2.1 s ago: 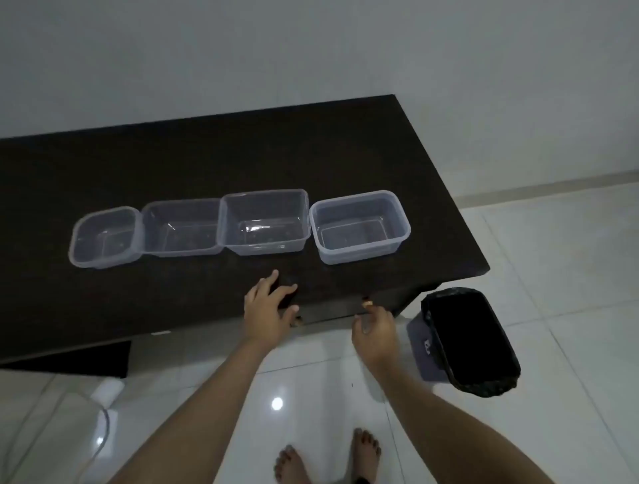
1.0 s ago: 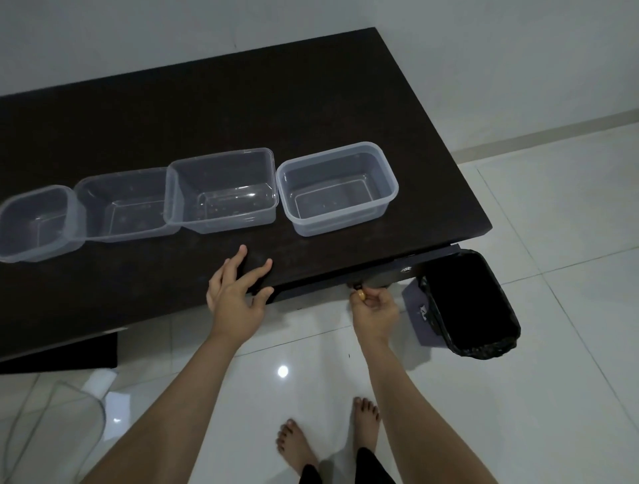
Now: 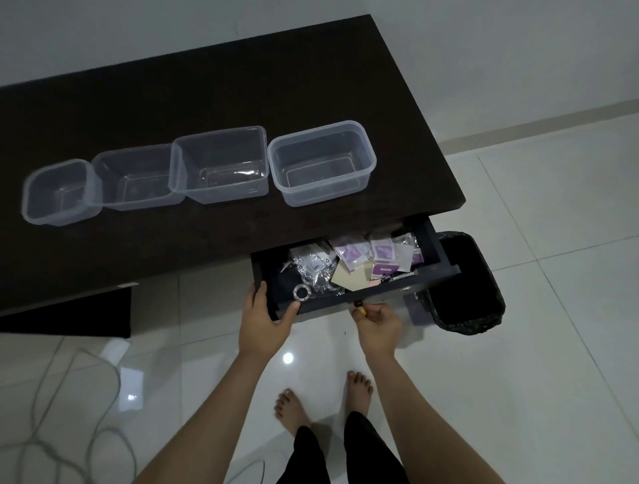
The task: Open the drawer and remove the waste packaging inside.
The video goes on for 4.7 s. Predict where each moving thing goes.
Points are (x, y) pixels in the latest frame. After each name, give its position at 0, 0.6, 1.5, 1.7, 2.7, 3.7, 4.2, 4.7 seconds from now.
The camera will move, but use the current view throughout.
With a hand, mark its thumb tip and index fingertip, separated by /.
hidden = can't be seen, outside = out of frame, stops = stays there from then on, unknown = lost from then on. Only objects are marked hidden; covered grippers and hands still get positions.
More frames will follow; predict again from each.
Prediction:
dark desk drawer: (349, 269) (358, 298) (355, 304) stops
bunch of clear and purple wrappers: (312, 264) (312, 264) (312, 264) (329, 296) (364, 274) (353, 266) (418, 250) (484, 238)
bunch of clear and purple packets: (371, 251) (371, 251) (371, 251) (380, 296) (379, 308) (408, 264) (474, 242) (521, 236)
left hand: (297, 302)/(264, 279) (310, 365)/(273, 334) (340, 336)/(308, 302) (350, 313)/(312, 281) (368, 282)/(360, 258) (347, 267)/(343, 270) (422, 253)/(416, 254) (502, 234)/(498, 233)
right hand: (353, 310)/(360, 308) (367, 365)/(376, 366) (395, 319)/(415, 308) (371, 307)/(412, 269) (377, 304)/(383, 294) (406, 258)/(416, 265) (484, 231)/(498, 246) (552, 223)/(571, 231)

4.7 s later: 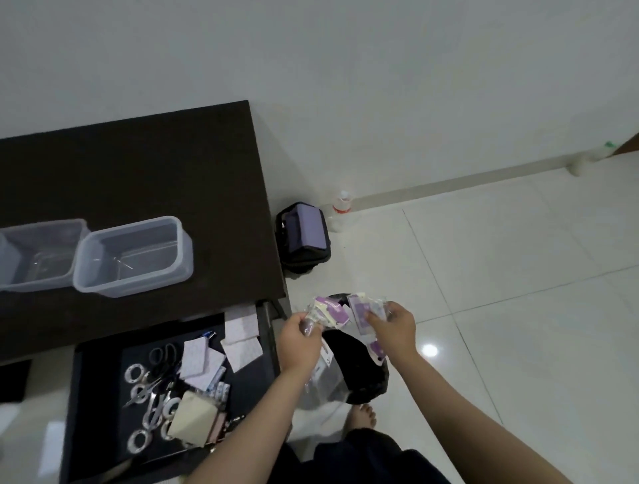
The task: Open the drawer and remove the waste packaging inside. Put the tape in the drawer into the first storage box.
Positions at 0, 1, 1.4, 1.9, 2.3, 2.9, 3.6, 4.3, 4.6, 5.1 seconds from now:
bunch of clear and purple wrappers: (326, 319) (342, 333) (340, 360) (340, 360) (340, 360) (340, 360) hidden hidden hidden hidden
bunch of clear and purple packets: (367, 314) (356, 351) (349, 362) (349, 362) (349, 362) (349, 362) hidden hidden hidden hidden
yellow sticky note pad: (194, 418) (194, 418) (194, 418) (194, 418) (194, 418) (194, 418) (194, 418) (194, 418) (194, 418) (180, 426)
black-handled scissors: (148, 384) (148, 384) (148, 384) (148, 384) (148, 384) (148, 384) (161, 381) (153, 409) (141, 409) (139, 389)
white sticker sheet: (243, 352) (243, 352) (243, 352) (243, 352) (243, 352) (243, 352) (220, 345) (215, 382) (204, 394) (192, 398)
left hand: (319, 324)/(314, 324) (346, 330)/(328, 318) (331, 326)/(320, 320) (273, 351)/(271, 339) (173, 412)/(173, 396) (154, 434)/(146, 403) (165, 385)/(152, 346) (158, 420)/(153, 393) (151, 412)/(140, 406) (144, 396)/(138, 386)
right hand: (368, 313)/(377, 323) (356, 326)/(368, 327) (368, 320)/(373, 326) (317, 328)/(317, 328) (216, 395)/(218, 388) (196, 414)/(212, 377) (200, 366)/(222, 319) (211, 402)/(224, 367) (210, 409)/(224, 371) (176, 423)/(189, 391)

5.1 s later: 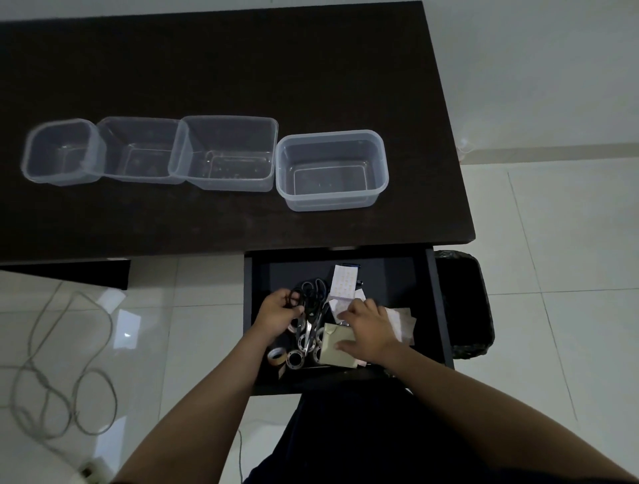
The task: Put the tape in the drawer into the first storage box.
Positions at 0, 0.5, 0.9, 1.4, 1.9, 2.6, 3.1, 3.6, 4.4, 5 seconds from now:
small tape roll: hidden hidden hidden (313, 315) (313, 315) (317, 320) (323, 312) (320, 301) (162, 293) (54, 143)
small tape roll: hidden (324, 336) (324, 336) (324, 336) (324, 336) (325, 345) (329, 330) (320, 323) (159, 320) (53, 171)
small tape roll: hidden hidden hidden hidden hidden (292, 333) (296, 332) (292, 326) (113, 306) outside
small tape roll: hidden hidden hidden (302, 339) (302, 339) (306, 342) (309, 343) (303, 345) (121, 329) (6, 183)
yellow sticky note pad: (337, 345) (363, 318) (374, 302) stops
pink sticky note pad: (363, 352) (363, 352) (346, 347) (359, 325) hidden hidden hidden hidden (346, 345) (346, 345)
black-handled scissors: (300, 304) (304, 310) (310, 305) (296, 287) stops
left hand: (300, 312)/(299, 302) (312, 332)/(291, 302) (322, 325)/(301, 299) (306, 295)/(290, 276) (305, 316)/(279, 282) (309, 339)/(285, 326) (307, 340)/(295, 338) (302, 340)/(289, 338) (109, 326)/(104, 325) outside
right hand: (336, 342)/(340, 315) (371, 309)/(377, 302) (341, 343)/(344, 322) (359, 336)/(365, 310) (332, 337)/(334, 314) (324, 334)/(322, 318) (325, 321)/(325, 312) (321, 318)/(323, 308) (157, 321)/(157, 307) (41, 164)/(42, 149)

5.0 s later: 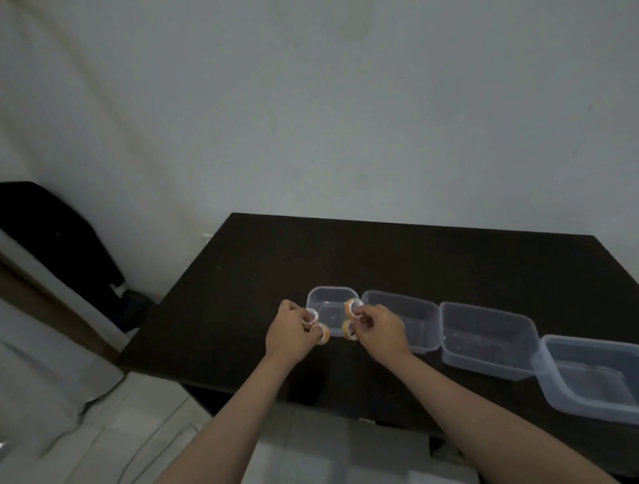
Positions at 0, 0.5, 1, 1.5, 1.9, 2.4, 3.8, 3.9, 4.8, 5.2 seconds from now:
small tape roll: (353, 307) (348, 306) (326, 302) stops
small tape roll: (350, 329) (342, 320) stops
small tape roll: (310, 317) (324, 304) stops
small tape roll: (321, 333) (326, 318) stops
small tape roll: outside outside outside outside outside outside outside outside (323, 349) (328, 302)
small tape roll: outside outside outside outside outside outside outside outside (350, 358) (340, 304)
left hand: (319, 327)/(312, 322) (324, 305)/(326, 300) (337, 344)/(337, 332) outside outside outside outside outside (312, 348)/(314, 348) (322, 298)/(325, 298)
right hand: (354, 324)/(353, 312) (348, 308)/(342, 302) (369, 338)/(365, 332) outside outside outside outside outside (356, 356)/(354, 354) (346, 300)/(341, 297)

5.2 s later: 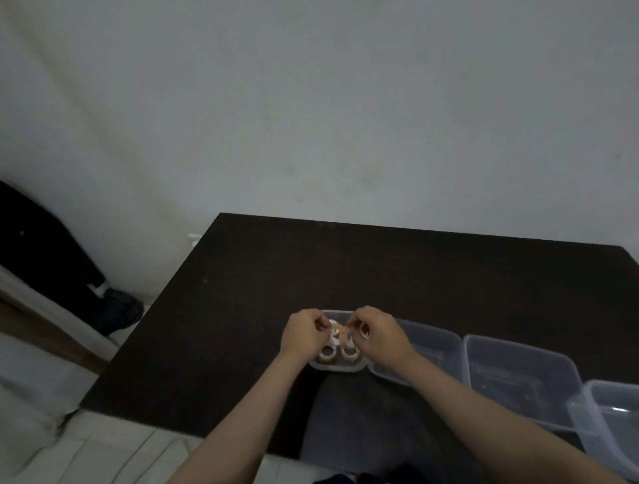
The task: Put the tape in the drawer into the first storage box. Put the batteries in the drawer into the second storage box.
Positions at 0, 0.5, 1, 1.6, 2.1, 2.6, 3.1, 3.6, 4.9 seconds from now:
small tape roll: (333, 332) (331, 352) (330, 354) (330, 354) (330, 354) hidden hidden hidden hidden
small tape roll: (347, 335) (345, 348) stops
left hand: (327, 330)/(330, 330) (323, 343)/(328, 333) (336, 420)/(337, 403) outside outside outside outside outside outside
right hand: (355, 334)/(349, 330) (351, 332)/(336, 325) (371, 408)/(361, 390) outside outside outside outside outside outside

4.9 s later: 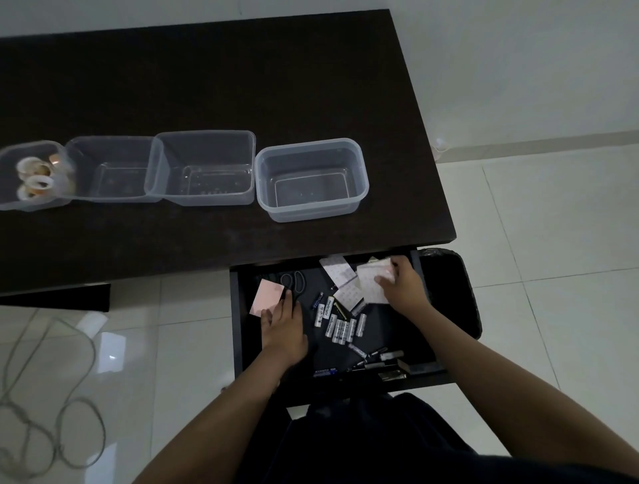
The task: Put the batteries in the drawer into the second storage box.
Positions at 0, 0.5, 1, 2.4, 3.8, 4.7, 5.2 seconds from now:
white sticker sheet: (375, 281) (359, 282) stops
handful of silver batteries: (326, 317) (341, 330) (336, 340) (328, 348) (327, 355) (323, 362) (323, 361)
handful of silver batteries: (349, 329) (357, 326) (352, 337) (352, 340) (347, 361) (343, 363) (342, 363)
left hand: (305, 333)/(297, 297) (338, 315)/(338, 278) (327, 319)/(339, 299) (326, 359)/(317, 336) (326, 369)/(326, 342) (330, 369)/(329, 365) (331, 372)/(330, 365)
right hand: (379, 280)/(389, 264) (371, 314)/(367, 314) (361, 336)/(356, 317) (372, 342)/(369, 333) (355, 369)/(353, 352) (345, 374)/(343, 363) (339, 377)/(343, 364)

